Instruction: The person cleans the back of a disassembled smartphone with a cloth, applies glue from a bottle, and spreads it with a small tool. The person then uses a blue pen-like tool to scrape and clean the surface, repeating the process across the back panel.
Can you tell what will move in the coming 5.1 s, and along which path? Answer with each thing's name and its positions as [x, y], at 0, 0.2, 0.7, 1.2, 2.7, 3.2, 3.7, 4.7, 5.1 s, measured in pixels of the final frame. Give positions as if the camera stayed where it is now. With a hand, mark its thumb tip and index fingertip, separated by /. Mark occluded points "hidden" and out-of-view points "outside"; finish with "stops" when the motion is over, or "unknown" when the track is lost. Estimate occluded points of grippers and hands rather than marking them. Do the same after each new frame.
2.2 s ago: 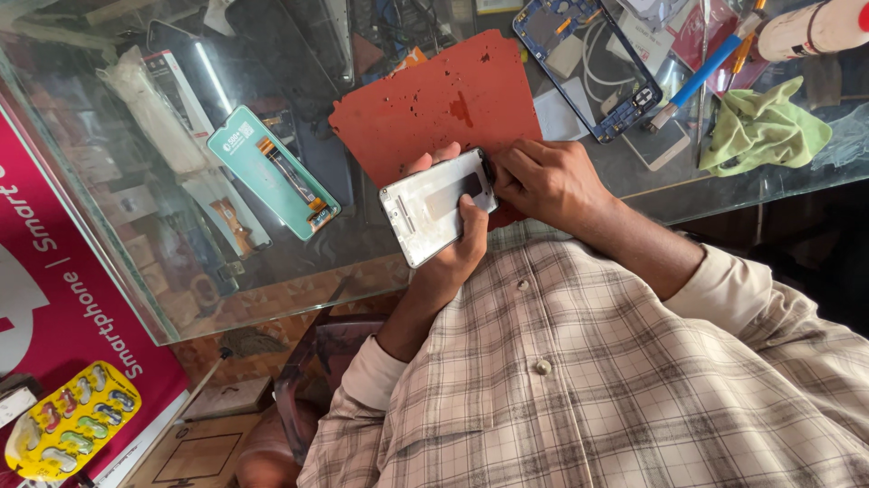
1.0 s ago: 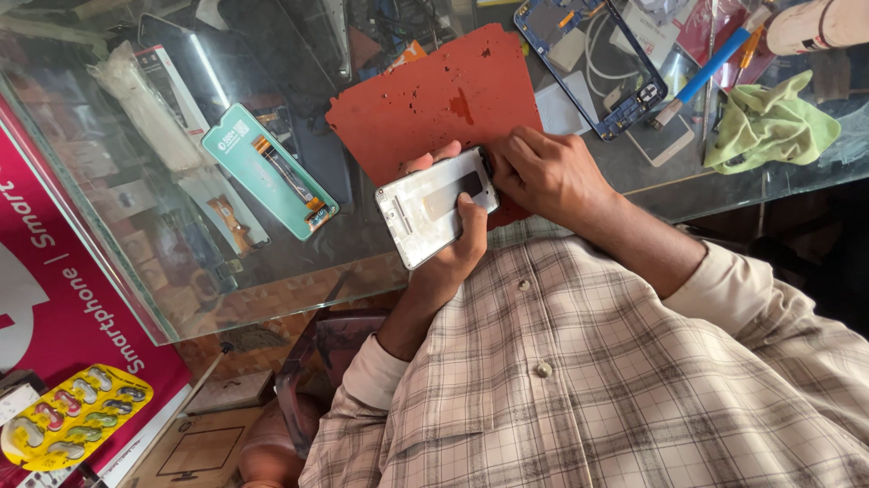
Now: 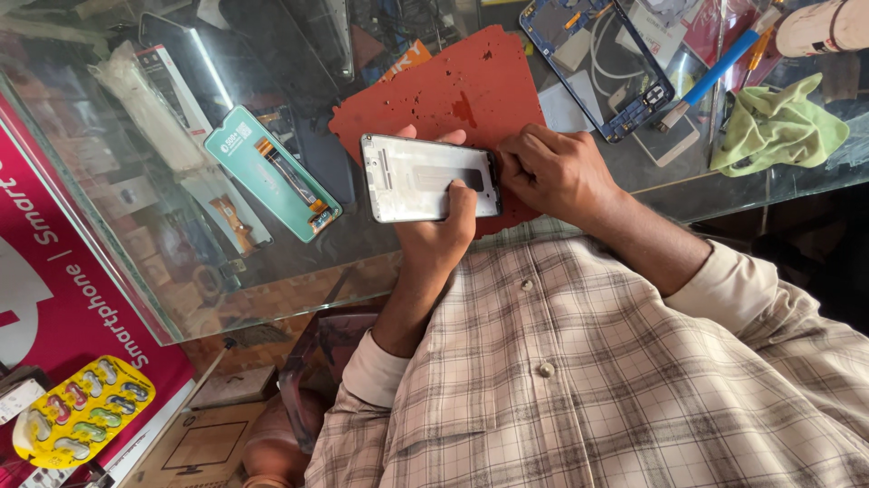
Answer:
white smartphone chassis: [430, 180] [431, 181] [431, 177] [428, 151] [451, 159] [451, 164] [450, 162] [451, 154] [447, 162]
small metal scraper blade: [497, 159] [496, 163] [498, 162] [494, 153] hidden hidden hidden hidden [501, 207]
left hand: [459, 185]/[410, 130] [458, 186]/[410, 130] [460, 185]/[412, 126] [455, 169]/[415, 105] [461, 167]/[429, 101] [460, 169]/[425, 106] [461, 168]/[427, 104] [462, 164]/[426, 103] [465, 181]/[416, 134]
right hand: [498, 153]/[504, 150] [499, 157]/[503, 153] [506, 160]/[511, 156] [504, 157]/[502, 142] [465, 124]/[467, 112] [457, 86]/[456, 75] [456, 91]/[456, 83] [492, 187]/[489, 174] [513, 220]/[503, 204]

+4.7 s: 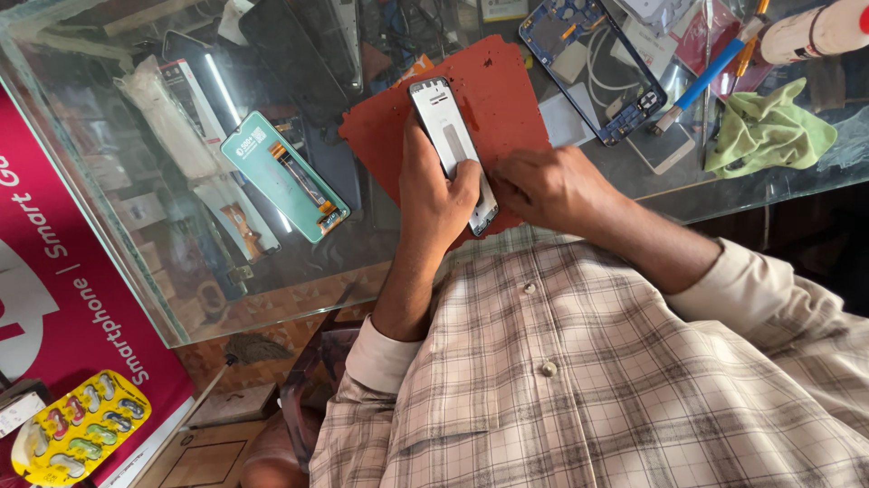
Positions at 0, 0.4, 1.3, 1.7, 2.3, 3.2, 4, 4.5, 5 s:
white smartphone chassis: [454, 153] [449, 160] [439, 171] [429, 181] [442, 192] [417, 122] [426, 133] [425, 129] [467, 172]
blue-handled cleaning brush: [707, 75] [707, 75] [707, 75] [718, 82] [537, 188] [483, 129] [500, 161] [504, 164] [489, 146]
small metal scraper blade: hidden [503, 206] [576, 185] [589, 194] stops
left hand: [464, 163]/[429, 105] [466, 178]/[419, 132] [448, 187]/[382, 157] [439, 180]/[383, 167] [458, 186]/[404, 164] [431, 141]/[382, 105] [424, 133]/[380, 91] [434, 134]/[379, 82] [460, 170]/[415, 103]
right hand: [493, 185]/[490, 172] [513, 217]/[504, 201] [589, 196]/[581, 182] [696, 90]/[734, 63] [532, 205]/[513, 155] [504, 169]/[476, 122] [531, 199]/[497, 159] [532, 192]/[495, 159] [504, 174]/[486, 133]

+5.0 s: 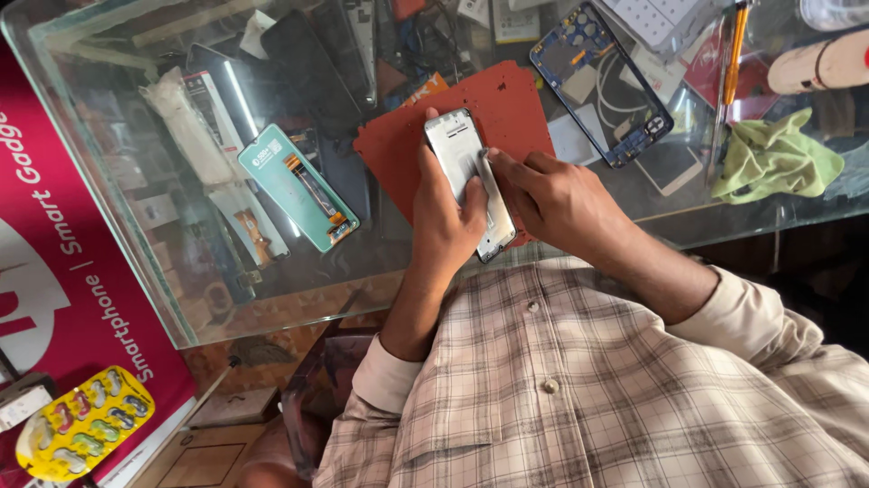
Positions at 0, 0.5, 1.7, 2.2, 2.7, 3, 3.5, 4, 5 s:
white smartphone chassis: [470, 183] [458, 185] [463, 184] [462, 184] [456, 180] [438, 187] [452, 203] [451, 199] [431, 171]
blue-handled cleaning brush: [490, 157] [460, 113] hidden hidden hidden [509, 187] [507, 226] [507, 191] [517, 186]
left hand: [463, 180]/[421, 115] [464, 182]/[425, 113] [461, 184]/[422, 116] [459, 181]/[423, 116] [464, 184]/[427, 123] [448, 190]/[386, 168] [465, 194]/[405, 177] [465, 201]/[407, 188] [441, 174]/[362, 149]
right hand: [505, 185]/[489, 145] [486, 156]/[472, 117] [519, 222]/[493, 171] [542, 242]/[513, 203] [562, 263]/[533, 226] [536, 225]/[516, 180] [530, 242]/[509, 201] [529, 235]/[517, 189] [520, 204]/[488, 162]

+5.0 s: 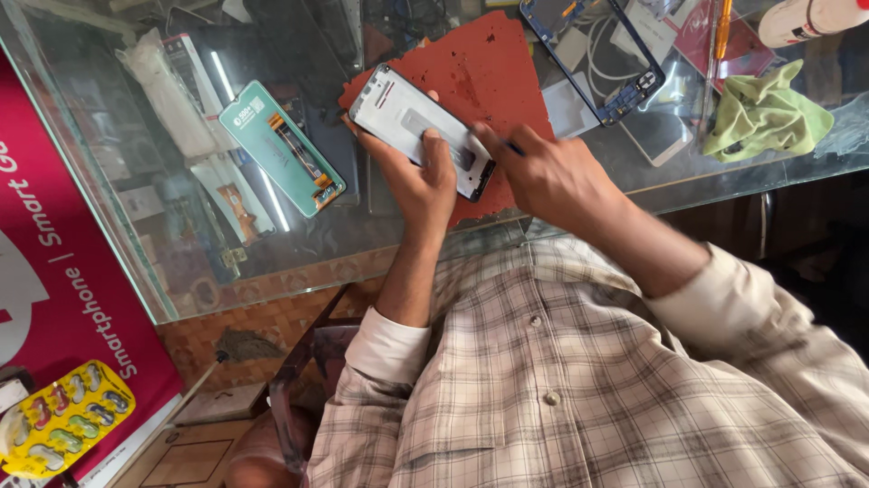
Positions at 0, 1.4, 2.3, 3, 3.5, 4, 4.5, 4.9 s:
blue-handled cleaning brush: [511, 145] [489, 134] [430, 72] [436, 69] [423, 72] [402, 94] [398, 92] [389, 94]
left hand: [432, 135]/[349, 109] [424, 133]/[380, 97] [429, 133]/[374, 91] [429, 130]/[379, 93] [425, 129]/[373, 89] [434, 129]/[364, 91] [432, 126]/[381, 83] [434, 125]/[390, 84]
right hand: [514, 167]/[481, 122] [497, 156]/[451, 105] [434, 119]/[391, 52] [439, 101]/[399, 52] [416, 112]/[363, 62] [422, 119]/[360, 83] [426, 119]/[368, 88] [411, 112]/[371, 77]

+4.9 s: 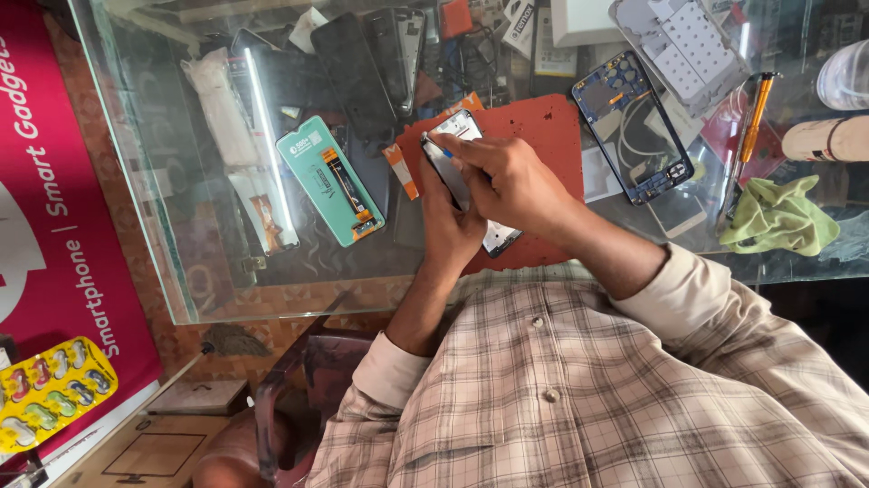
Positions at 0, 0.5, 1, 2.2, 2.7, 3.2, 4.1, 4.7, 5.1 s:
white smartphone chassis: [470, 183] [470, 184] [471, 180] [475, 210] [479, 212] [462, 219] [466, 213] [498, 197] [510, 238]
blue-handled cleaning brush: [447, 152] [453, 129] [474, 117] [536, 249] [538, 234] [541, 247] [543, 250] [586, 168] [554, 155]
left hand: [477, 182]/[445, 139] [477, 183]/[447, 139] [482, 184]/[451, 144] [488, 209]/[446, 176] [492, 216]/[447, 188] [481, 209]/[432, 189] [483, 215]/[428, 195] [402, 285]/[426, 193] [507, 229]/[505, 189]
right hand: [463, 170]/[434, 134] [474, 177]/[457, 122] [497, 159]/[475, 116] [555, 277]/[531, 234] [555, 271]/[536, 224] [556, 266]/[534, 223] [553, 267]/[532, 236] [566, 188]/[567, 175] [532, 190]/[528, 175]

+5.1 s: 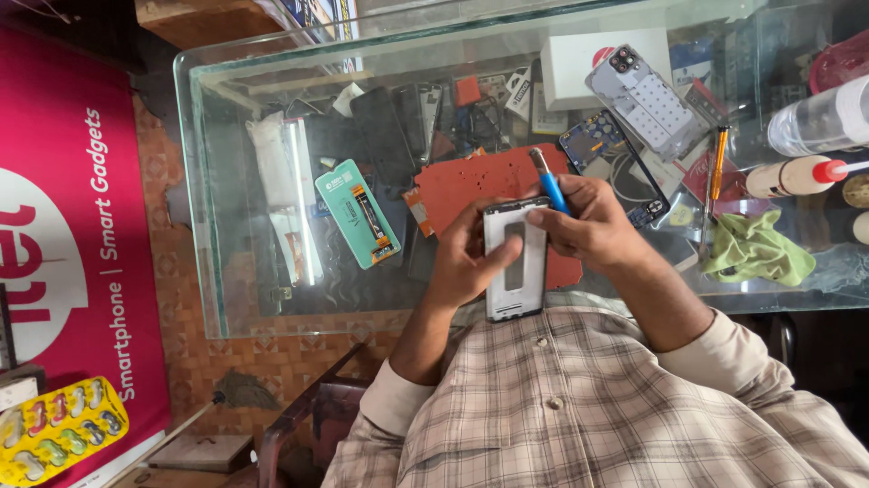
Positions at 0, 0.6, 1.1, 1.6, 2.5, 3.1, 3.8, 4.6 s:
white smartphone chassis: [516, 258] [500, 246] [499, 247] [502, 245] [496, 213] [482, 236] [502, 252] [503, 255]
blue-handled cleaning brush: [551, 187] [545, 214] [509, 195] [533, 242] [535, 282] [639, 224] [530, 208] [529, 211]
left hand: [513, 249]/[512, 218] [491, 208]/[489, 196] [491, 207]/[491, 201] [493, 207]/[490, 206] [476, 196]/[466, 183] [488, 201]/[482, 193] [496, 213]/[497, 204] [499, 216]/[497, 212]
right hand: [534, 216]/[531, 204] [541, 224]/[536, 194] [522, 216]/[514, 200] [550, 263]/[529, 234] [550, 299]/[533, 271] [634, 235]/[636, 207] [538, 223]/[533, 192] [535, 234]/[532, 199]

